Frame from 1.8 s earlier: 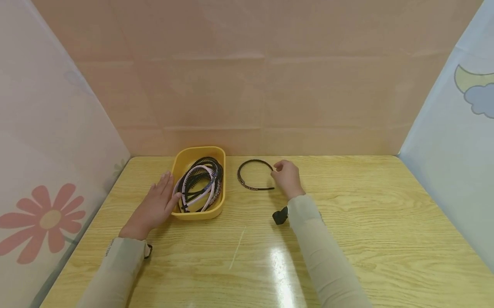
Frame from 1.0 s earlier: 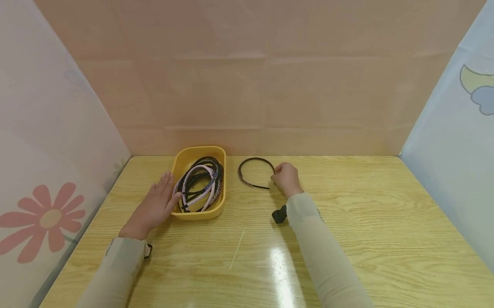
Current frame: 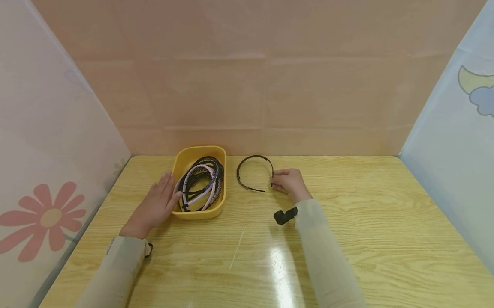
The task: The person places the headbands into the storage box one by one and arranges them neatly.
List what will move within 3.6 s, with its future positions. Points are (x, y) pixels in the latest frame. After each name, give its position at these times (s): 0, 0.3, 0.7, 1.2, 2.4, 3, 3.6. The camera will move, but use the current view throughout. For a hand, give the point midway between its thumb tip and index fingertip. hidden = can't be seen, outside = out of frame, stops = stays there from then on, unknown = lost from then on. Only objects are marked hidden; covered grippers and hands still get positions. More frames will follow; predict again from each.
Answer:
thin black toothed headband: (255, 174) (257, 170) (256, 162) (245, 160) (211, 170) (202, 180) (198, 183)
right hand: (276, 176) (278, 174) (278, 170) (266, 169) (230, 180) (218, 189) (214, 190)

